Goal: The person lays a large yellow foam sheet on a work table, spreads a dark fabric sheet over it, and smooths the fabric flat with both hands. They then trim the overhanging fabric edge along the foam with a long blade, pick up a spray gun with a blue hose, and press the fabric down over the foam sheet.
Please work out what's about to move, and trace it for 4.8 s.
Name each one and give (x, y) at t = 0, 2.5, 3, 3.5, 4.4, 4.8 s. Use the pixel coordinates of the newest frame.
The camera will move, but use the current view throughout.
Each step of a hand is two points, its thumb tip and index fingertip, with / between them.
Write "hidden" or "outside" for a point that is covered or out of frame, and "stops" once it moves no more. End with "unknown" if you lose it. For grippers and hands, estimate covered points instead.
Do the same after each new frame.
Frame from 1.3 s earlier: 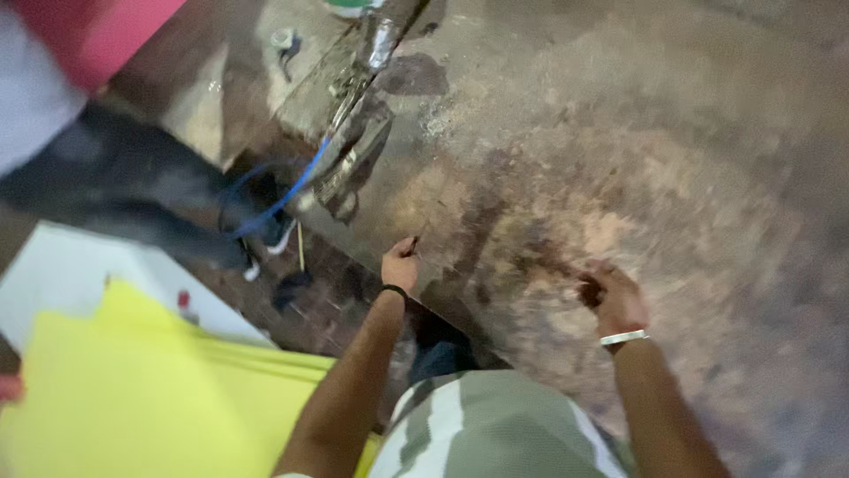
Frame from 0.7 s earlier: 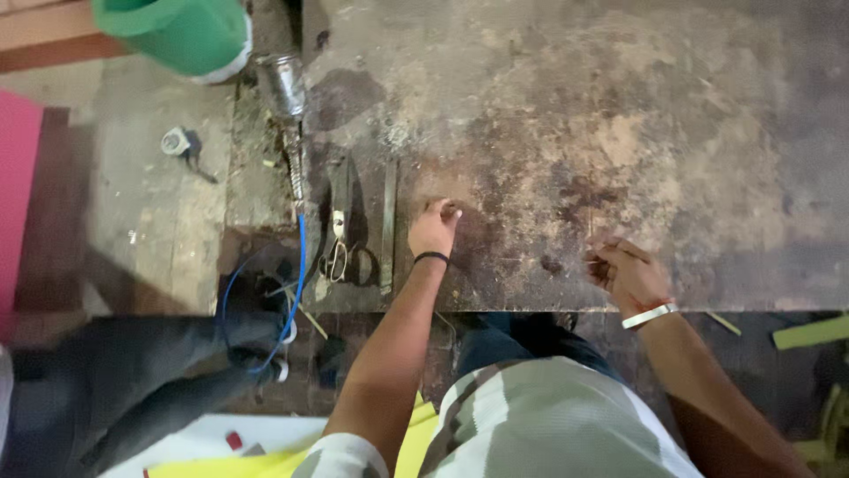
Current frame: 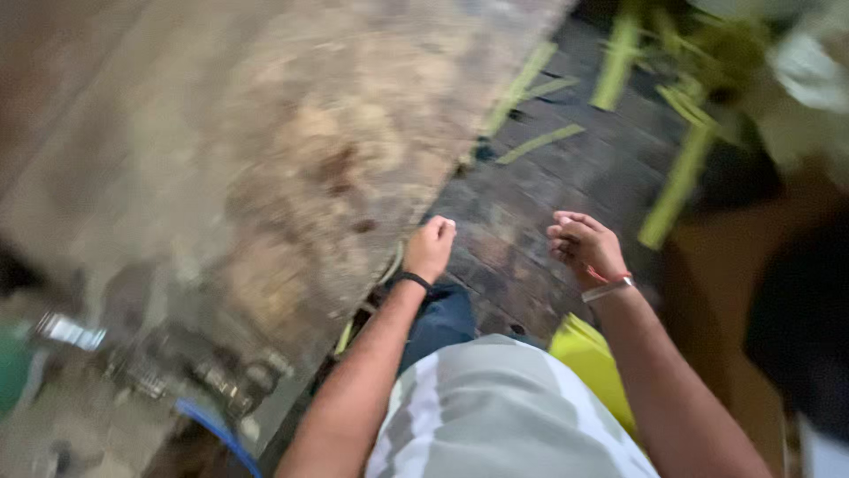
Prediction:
left hand: (451, 221)/(449, 228) (606, 374)/(602, 368) (582, 401)/(577, 400) (536, 354)/(532, 356) outside outside

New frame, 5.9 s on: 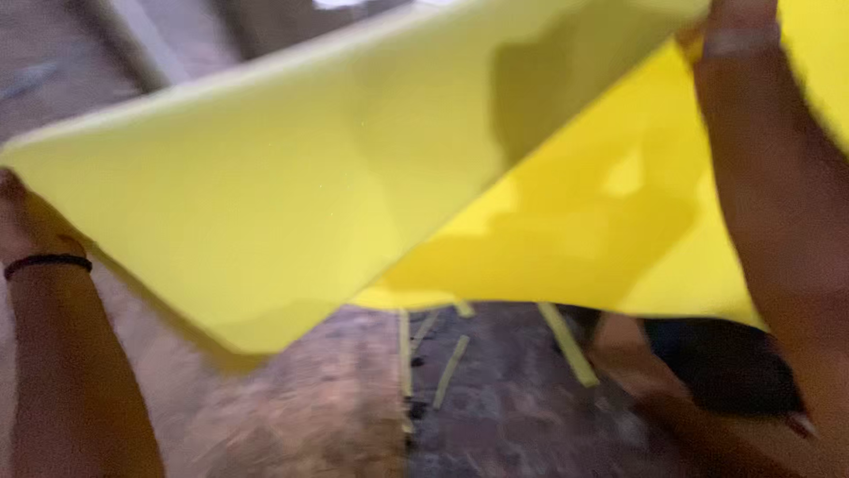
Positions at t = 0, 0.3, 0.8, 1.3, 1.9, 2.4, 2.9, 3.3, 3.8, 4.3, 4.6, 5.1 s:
large yellow foam sheet: (424, 173) outside (191, 326) (232, 339) (239, 351) (237, 310) (261, 282) (258, 268) (256, 284) (237, 298) (214, 333) (243, 357)
left hand: (62, 164)/(62, 167) outside outside outside outside (405, 366)/(362, 351) (380, 415)/(353, 396) (364, 410)/(342, 394) (349, 427)/(322, 405) (349, 440)/(326, 424) (351, 454)/(322, 440) (377, 434)/(369, 427)
right hand: (735, 0)/outside (352, 21)/outside (360, 269)/(364, 263) (348, 302)/(350, 300) (362, 328)/(365, 327) (356, 223)/(360, 222) (360, 230)/(361, 230) (348, 234)/(349, 233) (346, 243)/(350, 243) (355, 244)/(351, 244) (345, 255)/(349, 253) (378, 298)/(387, 281)

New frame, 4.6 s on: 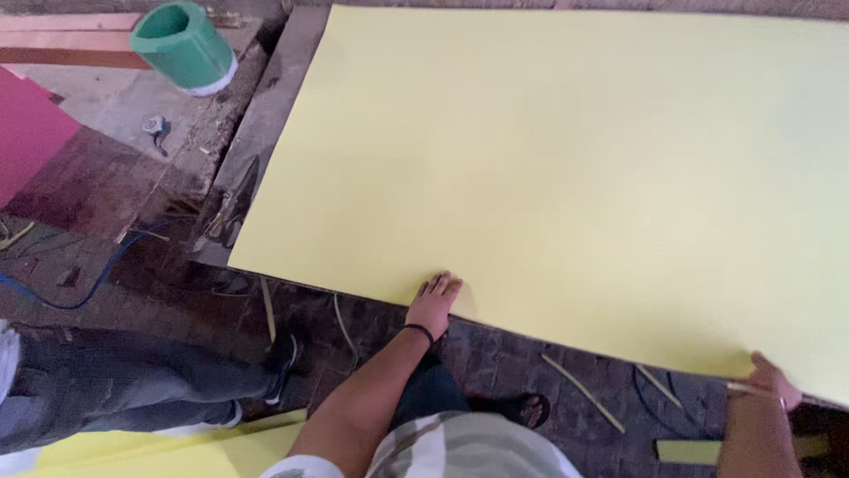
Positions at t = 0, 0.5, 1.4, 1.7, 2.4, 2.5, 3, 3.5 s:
large yellow foam sheet: (557, 173) (506, 213) (276, 171) stops
dark fabric sheet: hidden hidden outside outside outside outside (558, 388) outside
left hand: (441, 306)/(461, 279) (445, 336)/(460, 327) outside outside outside outside (593, 309)/(626, 259) outside
right hand: (753, 341)/(761, 347) (632, 378)/(670, 401) outside outside outside outside outside outside

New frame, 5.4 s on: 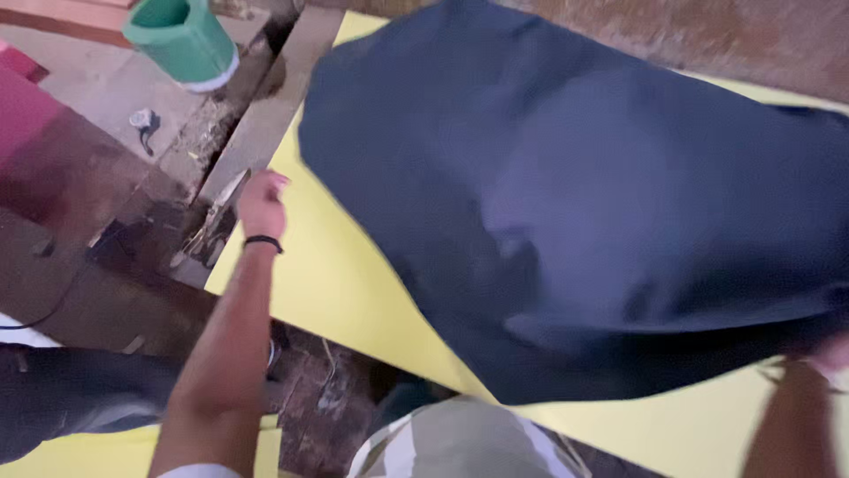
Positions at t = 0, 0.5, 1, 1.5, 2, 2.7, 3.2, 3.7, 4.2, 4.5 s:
dark fabric sheet: (584, 212) (563, 260) (563, 275) (553, 274) (578, 241) (546, 223) (532, 228) (525, 236) (510, 223) (469, 205)
left hand: (288, 185)/(292, 175) (366, 261)/(365, 245) (389, 223)/(387, 192) (380, 192)/(384, 183) (343, 125)/(341, 117) (396, 226)/(406, 218) (327, 223)/(326, 230) (351, 288)/(355, 284) (366, 314)/(369, 282) (334, 204)/(344, 206)
right hand: (812, 291)/(810, 289) (570, 388)/(600, 422) (520, 406)/(539, 443) (513, 415)/(519, 430) (535, 339)/(526, 341) (471, 268)/(458, 287) (475, 310)/(483, 302) (464, 328)/(463, 326) (464, 290)/(463, 285) (454, 263)/(465, 250)

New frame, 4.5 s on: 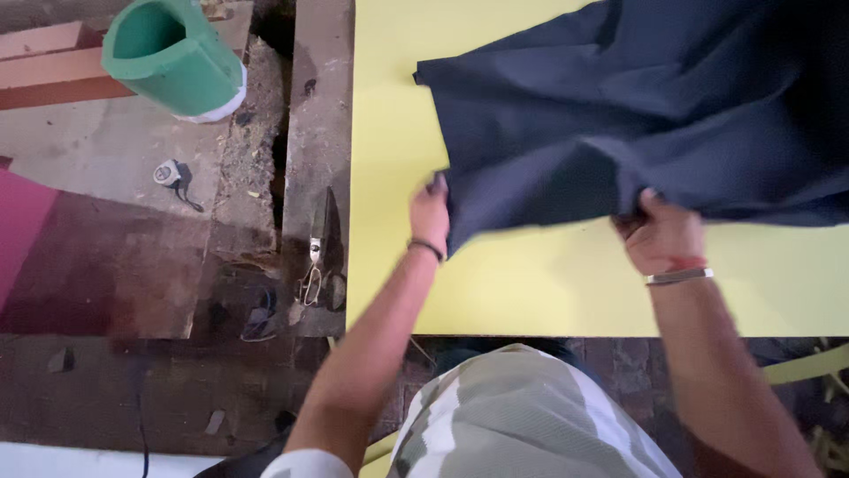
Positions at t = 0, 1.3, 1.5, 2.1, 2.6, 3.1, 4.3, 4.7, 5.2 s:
dark fabric sheet: (637, 119) (555, 215) (548, 218) (553, 221) (553, 226) (565, 200) (611, 209) (606, 179) (548, 184)
left hand: (444, 178)/(446, 180) (353, 285)/(344, 298) (356, 290)/(347, 299) (350, 301)/(341, 306) (347, 302)/(335, 308) (549, 314)/(518, 271) (534, 304)/(522, 272) (530, 301)/(515, 272) (406, 286)/(384, 261)
right hand: (644, 187)/(644, 170) (684, 296)/(697, 298) (676, 301)/(682, 309) (655, 324)/(668, 332) (645, 333)/(659, 347) (727, 267)/(726, 270) (793, 316)/(815, 323) (682, 270)/(693, 239) (515, 255)/(511, 224)

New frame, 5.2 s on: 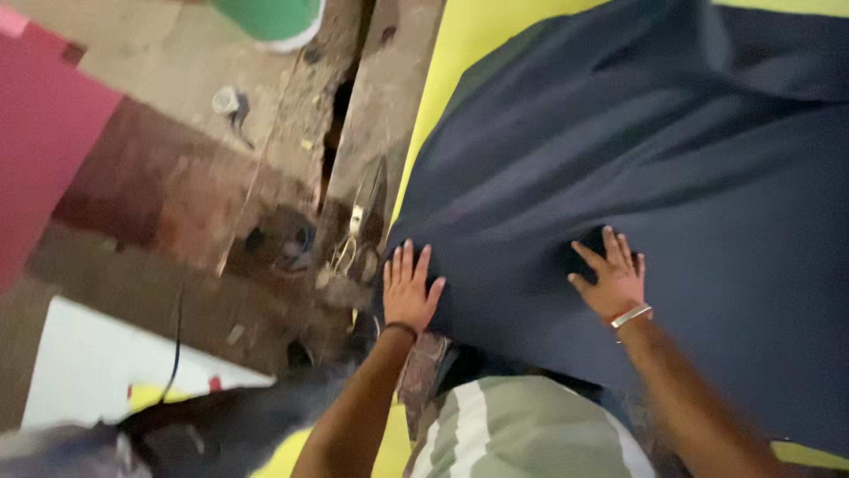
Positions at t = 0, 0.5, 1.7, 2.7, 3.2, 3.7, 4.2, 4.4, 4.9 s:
dark fabric sheet: (637, 212) (692, 219) (647, 195) (610, 95) (610, 84) (608, 64) stops
left hand: (444, 279)/(428, 247) (478, 134)/(462, 107) (528, 98)/(511, 86) outside outside (554, 36)/outside (572, 128)/(569, 81) (490, 143)/(477, 108) (504, 192)/(501, 158)
right hand: (571, 279)/(577, 244) (669, 228)/(684, 202) (756, 69)/(762, 77) outside outside (565, 8)/outside (551, 38)/(560, 5) (538, 74)/(548, 39) (508, 239)/(509, 200)

